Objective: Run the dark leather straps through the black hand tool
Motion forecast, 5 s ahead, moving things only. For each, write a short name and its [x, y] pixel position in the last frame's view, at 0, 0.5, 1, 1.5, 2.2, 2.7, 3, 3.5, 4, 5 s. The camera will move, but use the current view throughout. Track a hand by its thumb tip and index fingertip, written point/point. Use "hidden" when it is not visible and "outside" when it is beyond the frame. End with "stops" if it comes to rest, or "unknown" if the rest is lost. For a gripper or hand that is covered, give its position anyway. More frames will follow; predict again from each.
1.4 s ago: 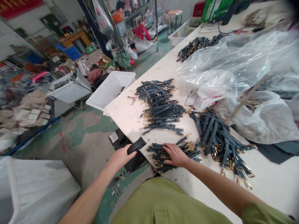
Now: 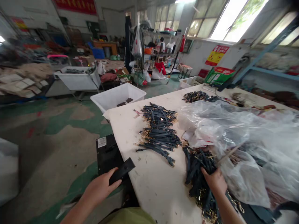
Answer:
black hand tool: [122, 170] [119, 172] [112, 179] [131, 180] [144, 172] [135, 182] [142, 180] [135, 180] [139, 184] [126, 186]
dark leather strap with gold clasp: [158, 152] [158, 152] [157, 157] [163, 178] [168, 177] [164, 184] [166, 186] [166, 188] [164, 189] [162, 189]
left hand: [118, 180]/[116, 169] [115, 183]/[113, 171] [109, 190]/[108, 177] [130, 191]/[128, 180] [145, 180]/[141, 174] [133, 190]/[130, 182] [142, 188]/[139, 180] [131, 189]/[128, 182] [141, 194]/[138, 184] [123, 196]/[122, 184]
right hand: [202, 167]/[217, 167] [154, 148]/[155, 144] [156, 160]/[153, 156] [153, 176]/[153, 173] [154, 175]/[154, 173] [153, 182]/[152, 180] [154, 182]/[152, 181] [154, 184]/[153, 183] [152, 187]/[151, 186] [146, 187]/[143, 187]

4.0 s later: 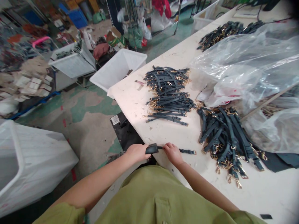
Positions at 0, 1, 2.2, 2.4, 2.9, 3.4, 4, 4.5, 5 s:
black hand tool: [151, 149] [139, 151] [142, 141] [141, 141] [135, 146] [150, 134] [141, 139] [146, 136] [151, 138]
dark leather strap with gold clasp: hidden hidden [168, 119] [168, 119] [165, 136] [170, 136] [169, 136] [169, 137] [170, 142]
left hand: [153, 156]/[151, 149] [138, 159]/[136, 150] [141, 148]/[138, 142] [140, 148]/[138, 142] [134, 153]/[132, 146] [149, 141]/[145, 136] [140, 145]/[138, 140] [147, 141]/[144, 137] [150, 144]/[147, 140]
right hand: [165, 149]/[164, 148] [159, 150]/[157, 150] [164, 131]/[164, 129] [165, 117]/[164, 116] [166, 136]/[163, 132] [161, 135]/[160, 133] [161, 135]/[162, 134] [161, 135]/[162, 134] [163, 140]/[160, 138]

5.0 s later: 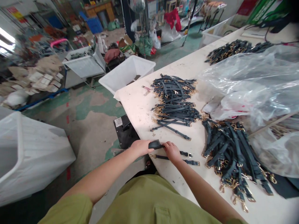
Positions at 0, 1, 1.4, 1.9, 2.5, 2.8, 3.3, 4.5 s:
black hand tool: [155, 144] [142, 147] [152, 143] [152, 143] [156, 145] [148, 143] [141, 147] [151, 146]
dark leather strap with gold clasp: [176, 131] [172, 131] [173, 139] [176, 141] [178, 145] [174, 154] stops
dark leather strap with gold clasp: hidden hidden hidden hidden hidden [174, 122] [173, 123] [176, 143]
left hand: [153, 151]/[150, 146] [140, 154]/[138, 148] [153, 150]/[149, 145] [152, 149]/[149, 144] [156, 151]/[152, 146] [148, 149]/[146, 144] [141, 154]/[139, 148] [153, 152]/[150, 146]
right hand: [165, 148]/[163, 145] [170, 132]/[167, 129] [167, 140]/[166, 139] [166, 143]/[167, 142] [167, 145]/[166, 143] [168, 144]/[168, 143] [175, 126]/[173, 126] [170, 143]/[169, 142]

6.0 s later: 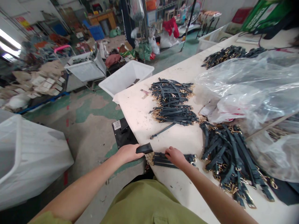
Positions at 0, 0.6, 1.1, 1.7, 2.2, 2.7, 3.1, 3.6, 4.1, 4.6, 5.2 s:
black hand tool: [144, 149] [135, 148] [135, 151] [144, 147] [154, 142] [151, 142] [152, 142] [143, 140] [133, 152] [131, 155] [133, 156]
dark leather strap with gold clasp: [164, 129] [167, 129] [169, 140] [174, 145] [177, 144] [177, 144] [177, 146] [175, 145] [173, 150] stops
left hand: [144, 154]/[142, 149] [134, 155]/[132, 148] [133, 158]/[132, 151] [143, 155]/[141, 148] [154, 147]/[150, 143] [149, 147]/[147, 142] [150, 148]/[147, 142] [143, 145]/[141, 140] [132, 160]/[131, 153] [130, 163]/[129, 154] [131, 164]/[130, 155]
right hand: [167, 153]/[167, 153] [162, 130]/[163, 130] [163, 138]/[165, 140] [160, 143]/[160, 141] [163, 142]/[161, 141] [163, 141]/[161, 141] [163, 141]/[161, 141] [161, 141]/[161, 141] [157, 150]/[158, 148] [156, 148]/[156, 147] [157, 147]/[157, 146]

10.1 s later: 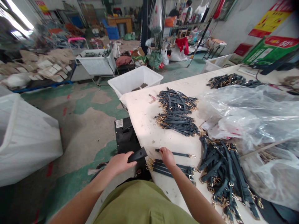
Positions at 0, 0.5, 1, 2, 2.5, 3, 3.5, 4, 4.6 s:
black hand tool: [137, 155] [136, 157] [135, 156] [150, 152] [151, 148] [147, 153] [153, 150] [151, 151] [162, 150]
left hand: [136, 163]/[134, 154] [134, 164]/[132, 156] [134, 164]/[132, 155] [150, 160]/[146, 153] [150, 154]/[147, 148] [147, 160]/[143, 153] [152, 156]/[149, 149] [150, 158]/[147, 151] [161, 155]/[156, 150]
right hand: [161, 152]/[160, 152] [161, 150]/[161, 147] [158, 150]/[159, 149] [160, 150]/[158, 149] [162, 149]/[160, 147] [163, 153]/[160, 148] [162, 153]/[160, 148] [158, 151]/[160, 147] [167, 149]/[164, 143]

